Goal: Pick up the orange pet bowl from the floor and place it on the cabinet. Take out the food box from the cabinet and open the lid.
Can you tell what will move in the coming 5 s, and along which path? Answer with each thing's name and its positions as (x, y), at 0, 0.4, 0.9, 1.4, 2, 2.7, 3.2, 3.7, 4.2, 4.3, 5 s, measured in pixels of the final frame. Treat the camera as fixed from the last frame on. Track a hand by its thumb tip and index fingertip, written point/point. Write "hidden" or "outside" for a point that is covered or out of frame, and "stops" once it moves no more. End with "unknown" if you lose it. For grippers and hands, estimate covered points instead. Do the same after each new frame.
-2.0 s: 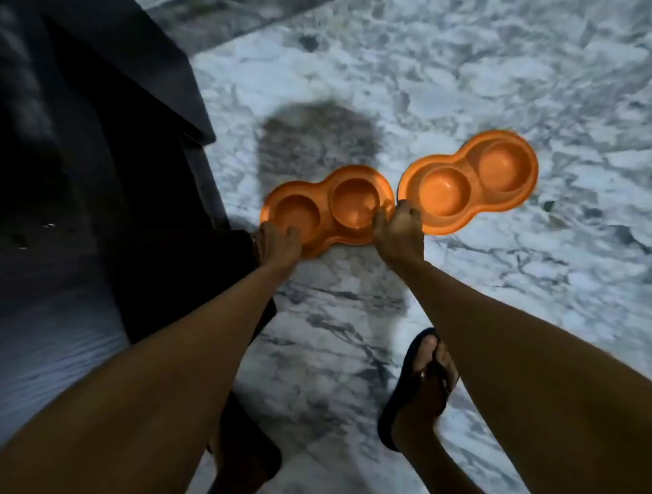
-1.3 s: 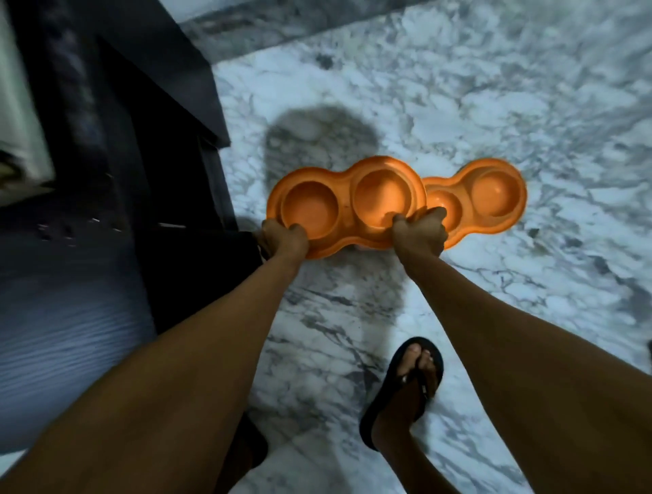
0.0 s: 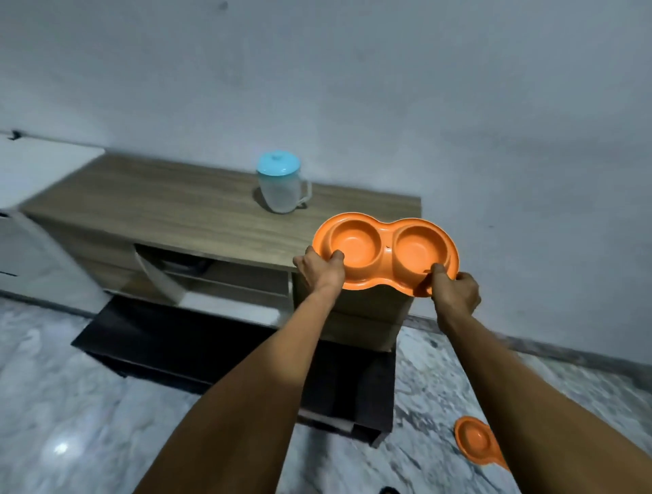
orange double pet bowl: (386, 254) (252, 230) (207, 211) (216, 209) stops
clear plastic food box: hidden hidden hidden hidden hidden (163, 260) (181, 262) (126, 285) (80, 224) (81, 209) (118, 186)
clip-on food box lid with label: hidden hidden hidden hidden hidden (164, 252) (182, 253) (127, 276) (81, 215) (83, 199) (120, 177)
left hand: (338, 249)/(324, 251) (205, 230)/(198, 240) (169, 205)/(163, 216) (182, 199)/(175, 211) (136, 201)/(135, 213) (146, 261)/(149, 264) (165, 261)/(169, 262) (111, 279)/(117, 285) (55, 214)/(66, 225) (55, 199)/(66, 208) (108, 182)/(112, 187)
right hand: (438, 263)/(442, 275) (292, 228)/(306, 239) (238, 208)/(252, 220) (244, 210)/(254, 225) (219, 220)/(230, 234) (197, 273)/(198, 279) (198, 260)/(204, 262) (151, 284)/(150, 287) (107, 220)/(112, 222) (107, 205)/(114, 207) (139, 181)/(144, 183)

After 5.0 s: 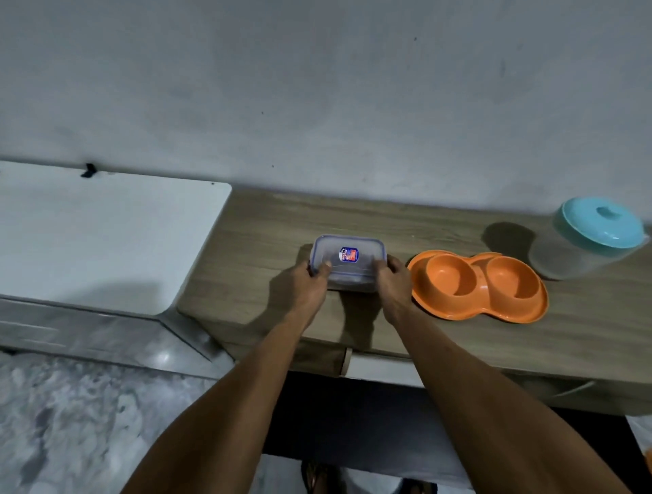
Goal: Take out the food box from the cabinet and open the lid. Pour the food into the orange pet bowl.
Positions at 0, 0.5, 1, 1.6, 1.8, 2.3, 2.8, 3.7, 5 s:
clip-on food box lid with label: (348, 256) (351, 256) (351, 258) (351, 256) (349, 256) (349, 257) (351, 257) (355, 206) (359, 227)
left hand: (329, 265)/(326, 267) (312, 240)/(311, 251) (316, 224)/(311, 242) (316, 242)/(301, 254) (342, 265)/(328, 271) (342, 269)/(320, 271) (338, 263)/(329, 262) (323, 266)/(321, 263) (326, 255)/(322, 258)
right hand: (375, 259)/(372, 256) (401, 243)/(392, 254) (390, 234)/(380, 252) (376, 220)/(380, 229) (340, 224)/(349, 235) (339, 223)/(348, 238) (381, 239)/(390, 250) (382, 202)/(387, 200) (382, 256)/(383, 258)

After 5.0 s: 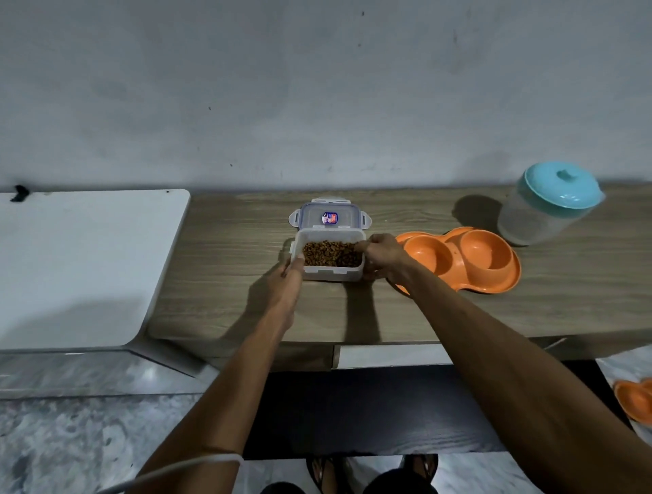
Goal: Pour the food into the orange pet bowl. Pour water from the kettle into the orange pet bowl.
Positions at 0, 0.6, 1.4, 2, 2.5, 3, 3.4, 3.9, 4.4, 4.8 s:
clear plastic food box: (330, 255) (478, 221) (475, 226) (472, 229) (491, 228) (446, 202) (407, 203) stops
left hand: (300, 254)/(296, 257) (416, 278)/(401, 256) (402, 286)/(394, 257) (402, 286)/(393, 254) (412, 288)/(394, 257) (412, 287)/(393, 253) (411, 286)/(390, 250) (422, 292)/(398, 244) (489, 275)/(461, 233) (488, 275)/(455, 237)
right hand: (357, 246)/(359, 249) (504, 215)/(525, 226) (480, 229)/(506, 231) (476, 236)/(503, 235) (512, 221)/(528, 226) (479, 199)/(484, 198) (435, 197)/(434, 198) (460, 184)/(455, 194) (622, 148)/(600, 159) (595, 184)/(585, 197)

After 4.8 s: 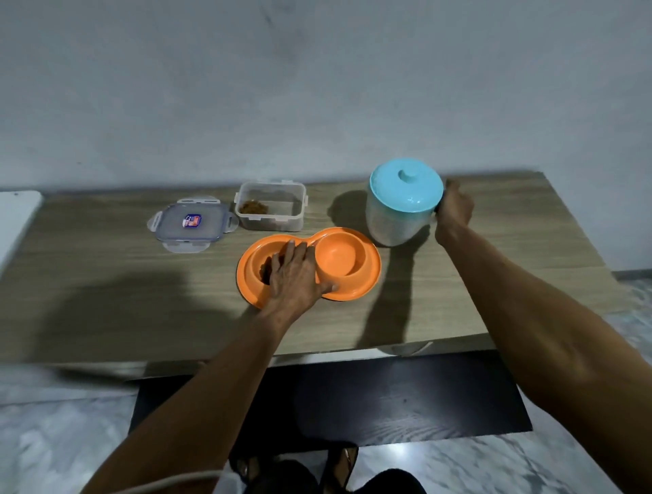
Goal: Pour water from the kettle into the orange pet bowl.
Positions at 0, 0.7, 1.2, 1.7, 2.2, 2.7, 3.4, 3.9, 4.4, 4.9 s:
clear water pitcher with blue lid: (402, 201) (394, 209) (386, 212) (385, 213) (385, 214) (385, 212) (382, 211) (382, 213) (398, 209) (397, 192)
right hand: (447, 183)/(436, 197) (413, 164)/(428, 185) (396, 156)/(412, 180) (392, 151)/(407, 177) (391, 150)/(404, 177) (387, 151)/(401, 177) (384, 150)/(397, 176) (384, 151)/(398, 177) (427, 169)/(437, 185) (430, 180)/(433, 188)

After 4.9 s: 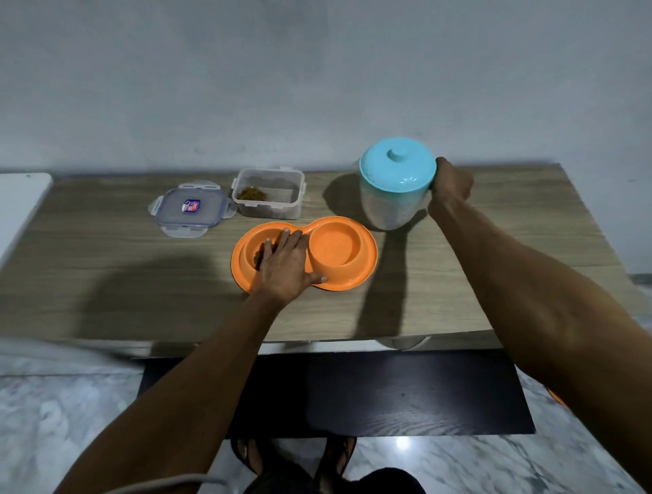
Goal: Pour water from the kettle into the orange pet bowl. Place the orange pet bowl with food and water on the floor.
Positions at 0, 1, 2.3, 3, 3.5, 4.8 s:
orange double pet bowl: (305, 255) (306, 256) outside outside outside (510, 345)
left hand: (325, 276)/(306, 231) (259, 253)/(226, 254) (643, 396)/(584, 374) outside outside (496, 346)/(491, 350)
right hand: (431, 169)/(434, 178) (370, 227)/(386, 243) outside outside outside (537, 351)/(541, 353)

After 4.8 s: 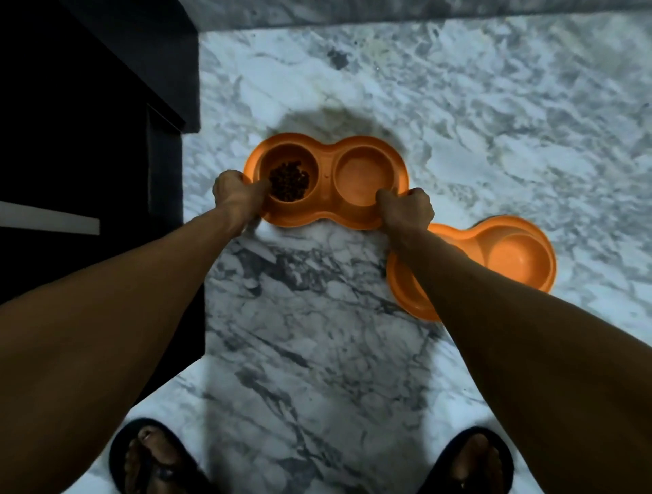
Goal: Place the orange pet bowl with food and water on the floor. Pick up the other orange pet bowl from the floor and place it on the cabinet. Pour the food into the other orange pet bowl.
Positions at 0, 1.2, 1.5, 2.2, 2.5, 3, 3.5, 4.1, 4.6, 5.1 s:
orange double pet bowl: (326, 181) (306, 184) (306, 184) (306, 184) (306, 184) (306, 184) (306, 184) (306, 184) hidden hidden
orange double pet bowl: (474, 265) (503, 258) outside hidden hidden hidden hidden hidden hidden hidden
left hand: (268, 180)/(258, 191) (444, 259)/(412, 251) outside/(474, 22) unknown
right hand: (384, 190)/(401, 198) (571, 268)/(587, 254) outside unknown

